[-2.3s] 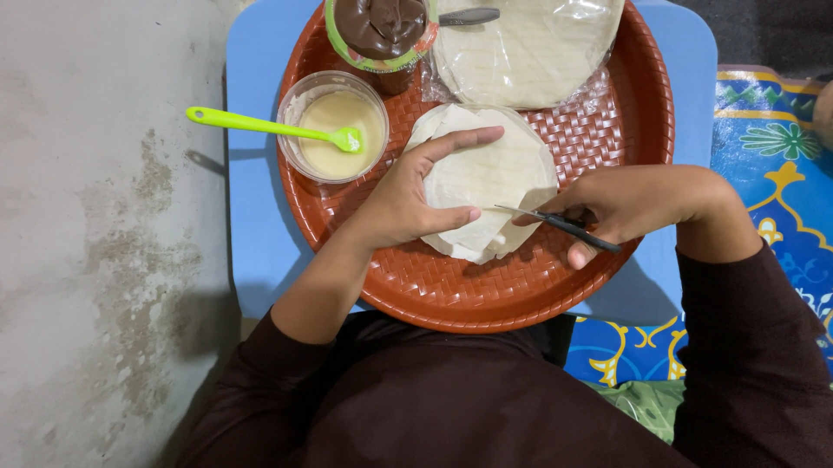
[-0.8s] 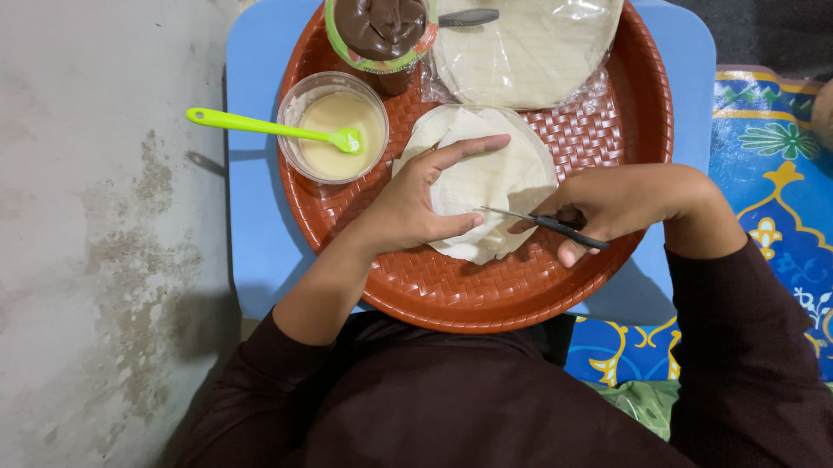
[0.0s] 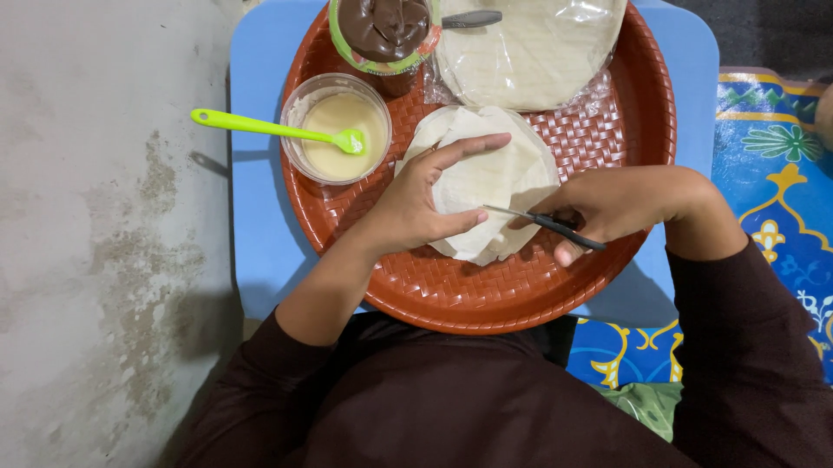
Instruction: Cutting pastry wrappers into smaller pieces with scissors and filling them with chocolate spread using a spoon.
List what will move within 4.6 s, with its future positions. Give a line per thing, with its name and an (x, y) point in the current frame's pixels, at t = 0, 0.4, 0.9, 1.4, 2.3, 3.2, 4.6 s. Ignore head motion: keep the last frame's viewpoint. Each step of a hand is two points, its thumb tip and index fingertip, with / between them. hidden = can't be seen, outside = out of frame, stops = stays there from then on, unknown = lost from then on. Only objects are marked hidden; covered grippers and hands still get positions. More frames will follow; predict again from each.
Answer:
black-handled scissors: (544, 221) (544, 219) (535, 218) (525, 219) (508, 219) (622, 123) (594, 157)
folded pastry wrapper: (484, 187) (484, 187) (483, 187) (483, 187) (483, 186) (495, 169) (499, 164)
left hand: (478, 220)/(503, 144) (476, 221)/(504, 144) (478, 225)/(506, 146) (489, 229)/(512, 151) (496, 236)/(518, 156) (481, 226)/(520, 163) (485, 191)/(499, 145)
right hand: (556, 268)/(535, 249) (557, 267)/(542, 252) (552, 270)/(522, 249) (528, 280)/(566, 250) (514, 270)/(551, 247) (599, 171)/(577, 146) (511, 168)/(532, 121)

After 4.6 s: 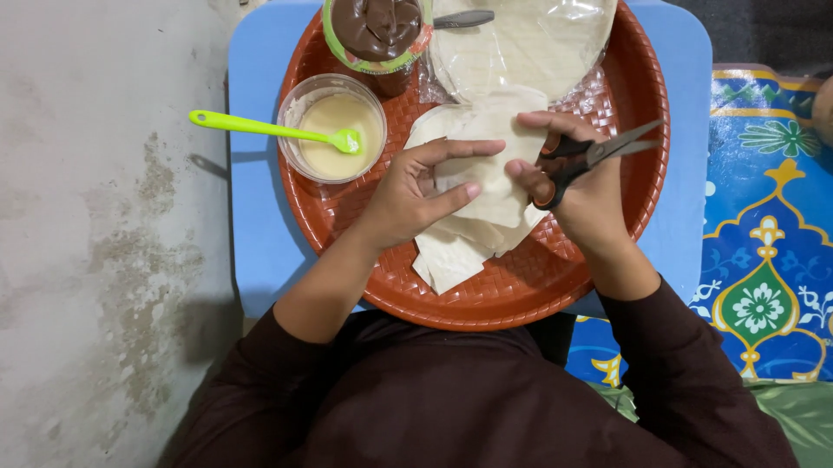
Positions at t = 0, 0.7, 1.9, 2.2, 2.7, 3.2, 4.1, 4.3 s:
black-handled scissors: (592, 156) (586, 200) (557, 195) (554, 195) (540, 196) (533, 193) (510, 198) (510, 198)
folded pastry wrapper: (497, 162) (476, 176) (467, 179) (467, 179) (466, 180) stops
left hand: (484, 190)/(497, 144) (475, 193)/(489, 148) (480, 200)/(497, 160) (483, 202)/(496, 160) (485, 205)/(498, 163) (489, 209)/(502, 167) (496, 217)/(508, 175) (497, 219)/(509, 175)
right hand: (509, 167)/(530, 120) (590, 254)/(537, 196) (573, 248)/(552, 212) (572, 252)/(550, 210) (557, 252)/(539, 213) (552, 248)/(542, 209) (529, 247)/(571, 204) (526, 248)/(569, 206)

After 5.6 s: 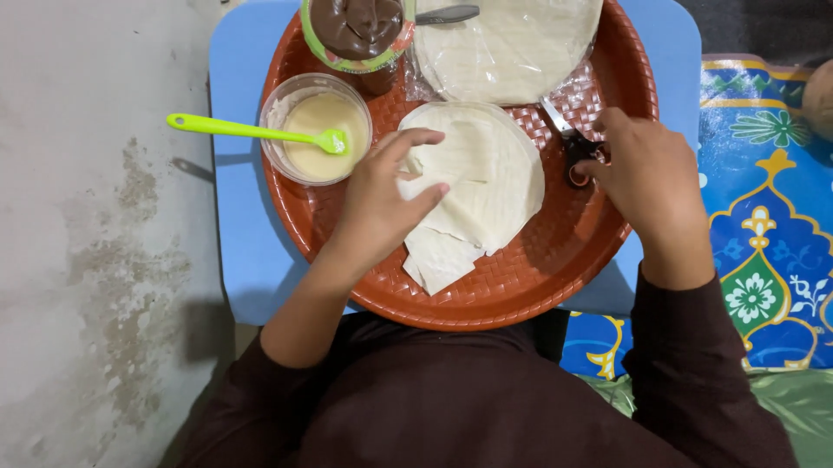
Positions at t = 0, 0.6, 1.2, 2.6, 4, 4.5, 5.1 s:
black-handled scissors: (573, 143) (571, 144) (565, 149) (532, 204) (524, 222) stops
folded pastry wrapper: (449, 169) (449, 170) (451, 170) (454, 181) (462, 194) (464, 199) (469, 212)
left hand: (441, 193)/(440, 141) (442, 163)/(433, 139) (457, 169)/(456, 144) (467, 180)/(464, 144) (479, 203)/(460, 119) (485, 214)/(473, 127) (494, 227)/(488, 140)
right hand: (588, 169)/(609, 141) (585, 162)/(587, 142) (574, 188)/(589, 150) (585, 234)/(522, 238) (567, 255)/(519, 253) (560, 258)/(517, 256) (546, 263)/(509, 224)

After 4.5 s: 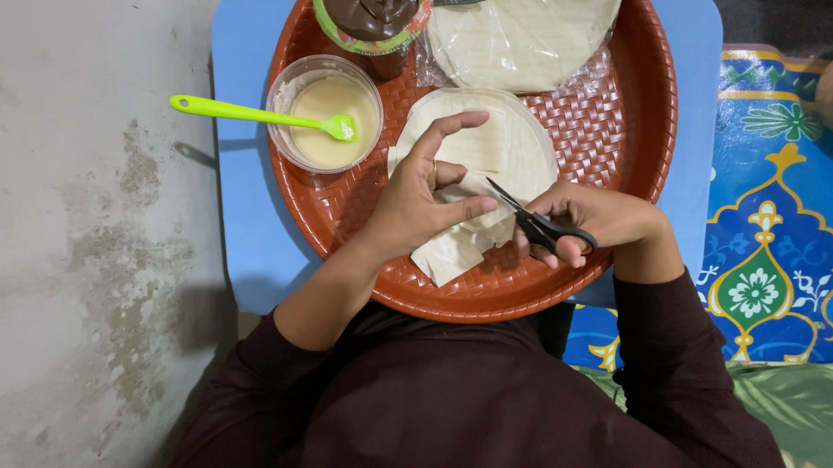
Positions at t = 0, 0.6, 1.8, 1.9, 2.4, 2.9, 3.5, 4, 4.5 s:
black-handled scissors: (528, 218) (530, 223) (576, 125) (575, 126) (575, 132) (588, 127) (586, 121) (543, 187) (539, 195)
folded pastry wrapper: (471, 192) (477, 206) (498, 146) (497, 143) (477, 149) (493, 155) (467, 141) (456, 132) (464, 145)
left hand: (493, 208)/(483, 117) (502, 222)/(498, 131) (490, 150)/(487, 134) (494, 152)/(489, 137) (478, 129)/(469, 111) (497, 153)/(481, 152) (484, 139)/(468, 118) (466, 122)/(463, 112) (477, 151)/(477, 132)
right hand: (570, 255)/(523, 252) (554, 260)/(516, 219) (554, 141)/(551, 144) (552, 141)/(550, 143) (535, 172)/(531, 141) (518, 155)/(543, 134) (562, 157)/(536, 145) (599, 224)/(512, 222) (601, 229)/(514, 229)

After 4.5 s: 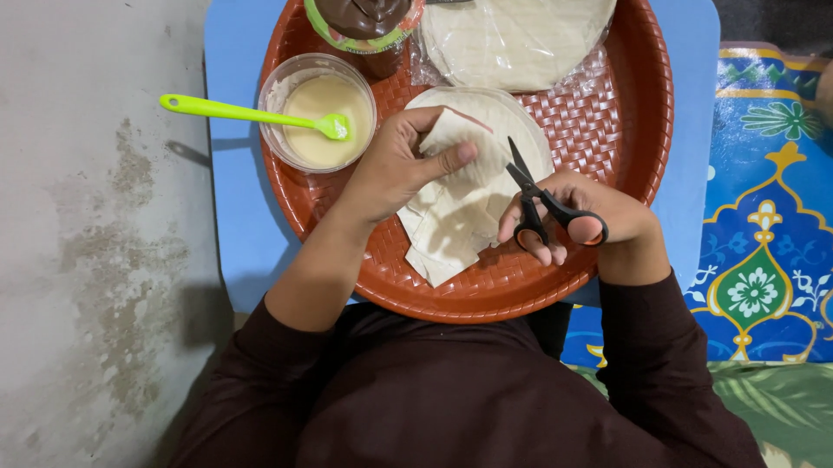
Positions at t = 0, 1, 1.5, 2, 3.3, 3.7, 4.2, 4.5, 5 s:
black-handled scissors: (536, 195) (531, 208) (533, 208) (528, 215) (569, 125) (565, 124) (561, 124) (562, 124) (570, 124)
folded pastry wrapper: (461, 146) (472, 177) (474, 189) (476, 198) (450, 217) (450, 217) (450, 217) (450, 217) hidden
triangular pastry wrapper piece: (440, 263) (440, 263) (440, 263) (440, 263) (440, 263) (448, 263) (447, 264) (446, 264) (500, 147)
left hand: (474, 152)/(474, 132) (481, 185)/(488, 172) (481, 194)/(484, 188) (490, 206)/(487, 202) (427, 278)/(399, 246) (446, 301)/(436, 262) (433, 279)/(436, 276) (434, 283)/(437, 276) (464, 137)/(471, 133)
right hand: (598, 229)/(511, 230) (575, 250)/(523, 251) (578, 243)/(531, 252) (557, 255)/(529, 256) (540, 139)/(534, 147) (537, 139)/(531, 147) (531, 140)/(530, 149) (530, 140)/(531, 150) (548, 149)/(533, 138)

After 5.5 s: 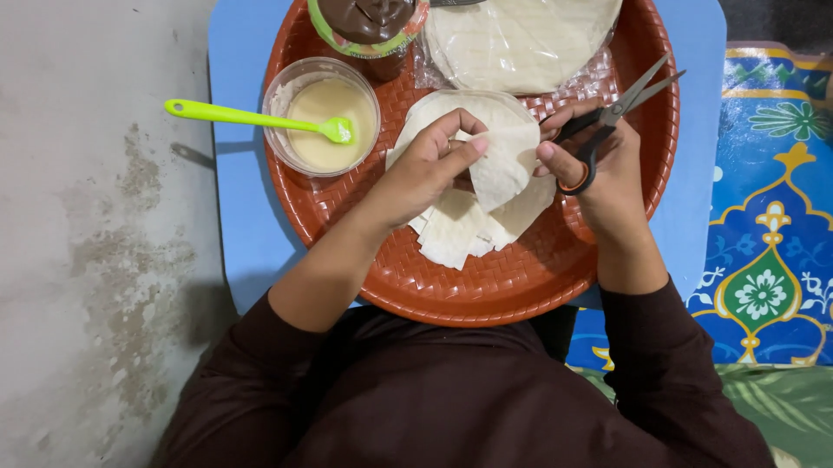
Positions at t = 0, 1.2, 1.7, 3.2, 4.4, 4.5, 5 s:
black-handled scissors: (607, 118) (668, 113) (662, 110) (679, 114) (796, 112) (787, 106) (651, 112)
stack of round pastry wrappers: (472, 173) (472, 173) (472, 173) (474, 177) (505, 181) (503, 182) (475, 191)
triangular pastry wrapper piece: (502, 161) (565, 127) (560, 128) (578, 123) (689, 100) (680, 98) (546, 154)
left hand: (481, 140)/(484, 137) (454, 223)/(448, 203) (428, 242)/(426, 241) (477, 170)/(468, 139) (433, 172)/(419, 117) (436, 177)/(425, 122) (465, 176)/(442, 113)
right hand: (538, 147)/(554, 125) (593, 120)/(623, 110) (588, 121)/(617, 108) (609, 115)/(637, 106) (744, 93)/(776, 89) (733, 92)/(765, 86) (575, 158)/(598, 127)

